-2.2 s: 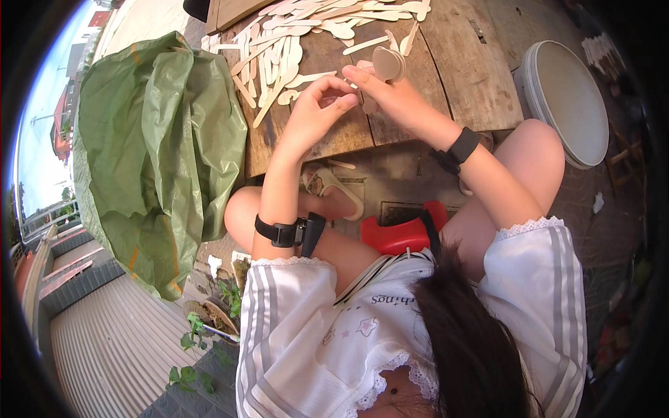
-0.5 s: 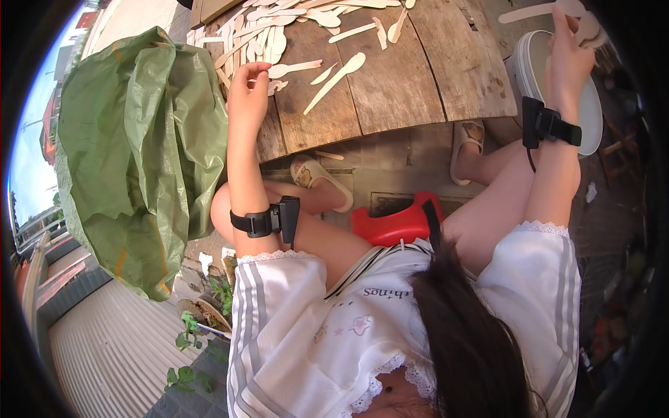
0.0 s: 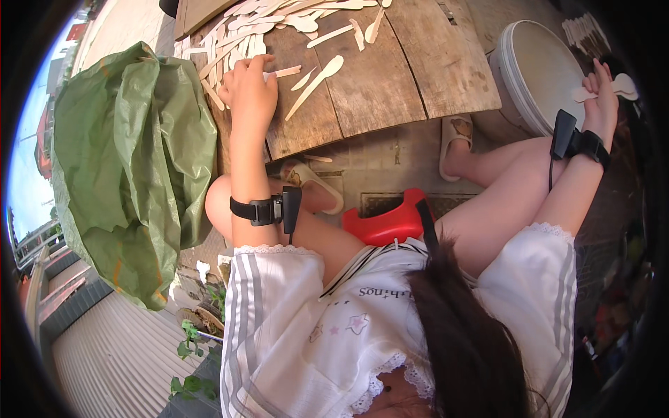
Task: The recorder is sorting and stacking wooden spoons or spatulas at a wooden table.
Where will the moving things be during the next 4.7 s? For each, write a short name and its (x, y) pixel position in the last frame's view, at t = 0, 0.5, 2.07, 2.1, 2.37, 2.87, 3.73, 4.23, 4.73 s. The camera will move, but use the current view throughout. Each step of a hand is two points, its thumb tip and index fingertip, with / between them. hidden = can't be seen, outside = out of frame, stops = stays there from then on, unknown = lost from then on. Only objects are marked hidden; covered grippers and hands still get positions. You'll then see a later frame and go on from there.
stack of wooden spoons: (610, 90) (538, 32) (330, 87) (332, 88) (338, 99) (338, 96) (337, 117) stops
wooden spoon: hidden (268, 40) (307, 92) (310, 92) (318, 96) hidden hidden hidden hidden
left hand: (272, 77)/(271, 60) (280, 58)/(273, 51) (314, 97)/(313, 87) (316, 100)/(314, 89) (323, 106)/(312, 89) (361, 124)/(370, 86) (350, 124)/(357, 125) (350, 125)/(356, 125) unknown
right hand: (593, 60)/(598, 64) (522, 15)/(517, 10) (305, 120)/(314, 112) (303, 120)/(314, 113) (309, 115)/(309, 110) (323, 116)/(313, 104) (326, 123)/(313, 110) stops

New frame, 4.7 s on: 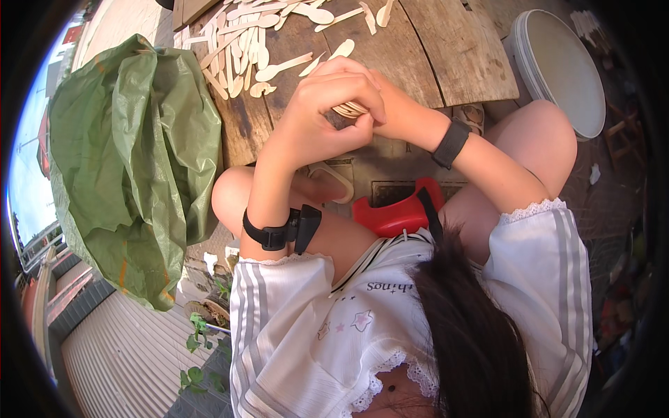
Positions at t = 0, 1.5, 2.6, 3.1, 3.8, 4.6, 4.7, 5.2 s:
stack of wooden spoons: (350, 109) (370, 56) (374, 33) (396, 41) (397, 24) (419, 15) (423, 18) (440, 12)
wooden spoon: hidden hidden (354, 50) (389, 56) hidden hidden hidden hidden
wooden spoon: hidden hidden hidden hidden (261, 12) (305, 0) (305, 0) (307, 7)
right hand: (339, 116)/(322, 94) (338, 57)/(361, 79) (328, 53)/(343, 70) (360, 37)/(381, 63) (367, 23)/(379, 51) (390, 5)/(404, 35) (391, 10)/(404, 41) (406, 5)/(425, 38)

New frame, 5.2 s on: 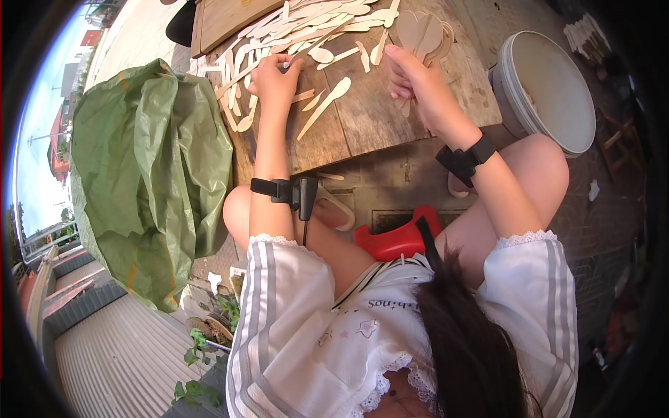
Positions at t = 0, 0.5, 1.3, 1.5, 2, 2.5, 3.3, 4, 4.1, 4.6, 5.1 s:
stack of wooden spoons: (420, 50) (367, 80) (388, 49) (394, 45) (374, 67) (379, 60) (467, 31) (579, 81) (572, 74) (373, 56) (335, 84)
wooden spoon: (311, 44) (351, 79) hidden hidden hidden hidden hidden hidden hidden hidden hidden
wooden spoon: (319, 54) (316, 56) (312, 58) (330, 76) (364, 65) hidden hidden hidden hidden hidden hidden
wooden spoon: hidden hidden hidden hidden hidden hidden (267, 74) (274, 70) (271, 70) (309, 85) (321, 83)
left hand: (301, 64)/(291, 64) (340, 82)/(340, 73) (312, 66)/(308, 61) (322, 65)/(319, 59) (315, 57)/(315, 50) (282, 90)/(266, 94) (257, 80)/(256, 91) (276, 86)/(265, 92) (275, 89)/(267, 97) (282, 82)/(279, 76) (338, 87)/(322, 59)
right hand: (390, 46)/(408, 75) (353, 101)/(361, 96) (366, 63)/(373, 78) (366, 55)/(374, 66) (347, 78)/(352, 86) (354, 70)/(358, 82) (431, 15)/(433, 16) (570, 57)/(573, 66) (561, 46)/(566, 54) (354, 83)/(359, 69) (315, 111)/(311, 104)

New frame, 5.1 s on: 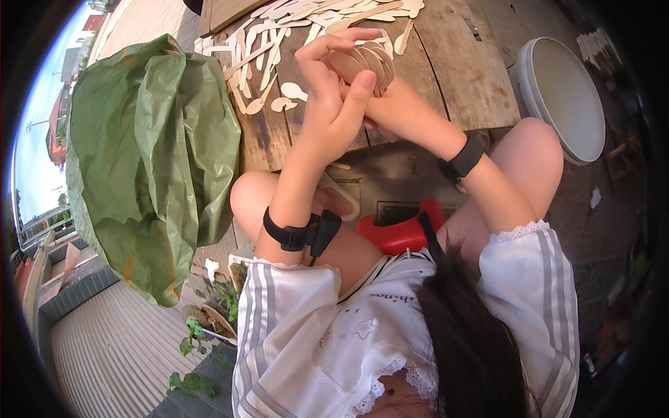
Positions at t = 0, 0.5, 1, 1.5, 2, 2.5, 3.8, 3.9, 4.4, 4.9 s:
stack of wooden spoons: (366, 69) (383, 67) (378, 73) (373, 73) (390, 67) (413, 50) (430, 30) (428, 24) (422, 35) (403, 29)
pair of wooden spoons: hidden hidden hidden hidden hidden hidden hidden hidden (263, 54) (287, 28)
left hand: (374, 72)/(358, 40) (266, 64)/(274, 58) (251, 103)/(237, 105) (250, 102)/(245, 97) (240, 80)/(236, 86) (256, 69)/(249, 80) (321, 54)/(328, 63) (278, 43)/(279, 50) (269, 65)/(264, 78) (281, 55)/(285, 72)
right hand: (339, 95)/(334, 88) (348, 73)/(364, 89) (346, 78)/(362, 90) (344, 80)/(359, 88) (355, 70)/(370, 86) (373, 48)/(379, 56) (397, 22)/(406, 49) (404, 16)/(415, 45) (397, 17)/(407, 46) (373, 25)/(369, 38)

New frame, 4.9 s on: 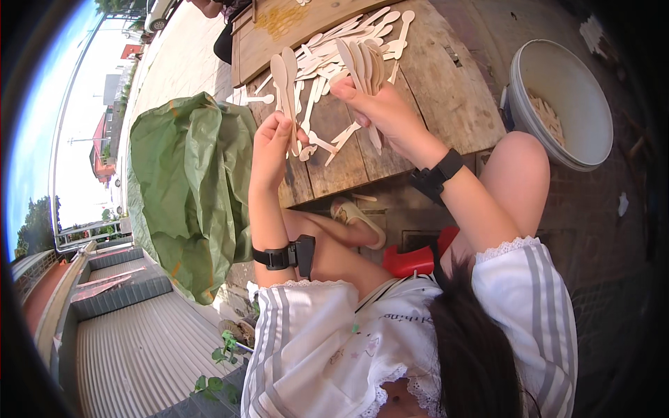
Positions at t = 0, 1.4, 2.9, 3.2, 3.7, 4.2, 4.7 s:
stack of wooden spoons: (366, 84) (377, 84) (407, 65) (409, 62) (368, 82) (363, 174) (510, 159)
pair of wooden spoons: (286, 94) (376, 94) hidden hidden hidden hidden hidden
wooden spoon: (258, 99) (258, 99) (266, 90) (257, 88) outside hidden hidden
left hand: (285, 117)/(291, 129) (283, 132)/(281, 143) (269, 104)/(263, 98) (261, 106)/(255, 99) (312, 138)/(305, 130) (295, 188)/(280, 181) (243, 177)/(241, 183)
right hand: (338, 88)/(342, 96) (353, 80)/(368, 97) (384, 58)/(393, 76) (382, 56)/(386, 69) (341, 104)/(346, 109) (353, 201)/(367, 197) (505, 134)/(513, 155)

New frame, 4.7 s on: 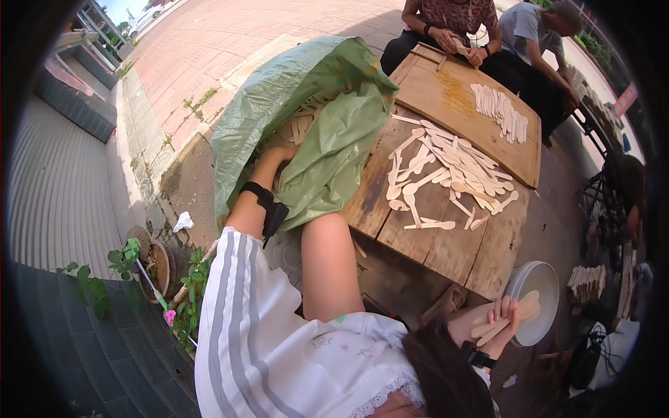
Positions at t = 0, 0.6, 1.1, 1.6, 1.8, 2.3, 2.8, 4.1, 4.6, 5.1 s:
stack of wooden spoons: (509, 316) (508, 331) (506, 320) (509, 315) (508, 315) (510, 317) (507, 322) (510, 312) stops
handful of wooden spoons: hidden hidden hidden hidden (283, 120) (338, 109) (457, 167) (449, 162) stops
left hand: (302, 144)/(287, 143) (306, 128)/(300, 143) (297, 134)/(281, 134) (292, 127)/(275, 121) (293, 125)/(277, 115) (335, 127)/(354, 113) (456, 182)/(464, 181) (313, 135)/(286, 113) (272, 115)/(263, 122) (297, 133)/(299, 141)
right hand: (518, 305)/(510, 315) (521, 323)/(511, 330) (516, 309)/(509, 318) (519, 304)/(510, 315) (518, 303)/(509, 314) (519, 306)/(511, 316) (517, 313)/(507, 321) (521, 301)/(512, 313) stops

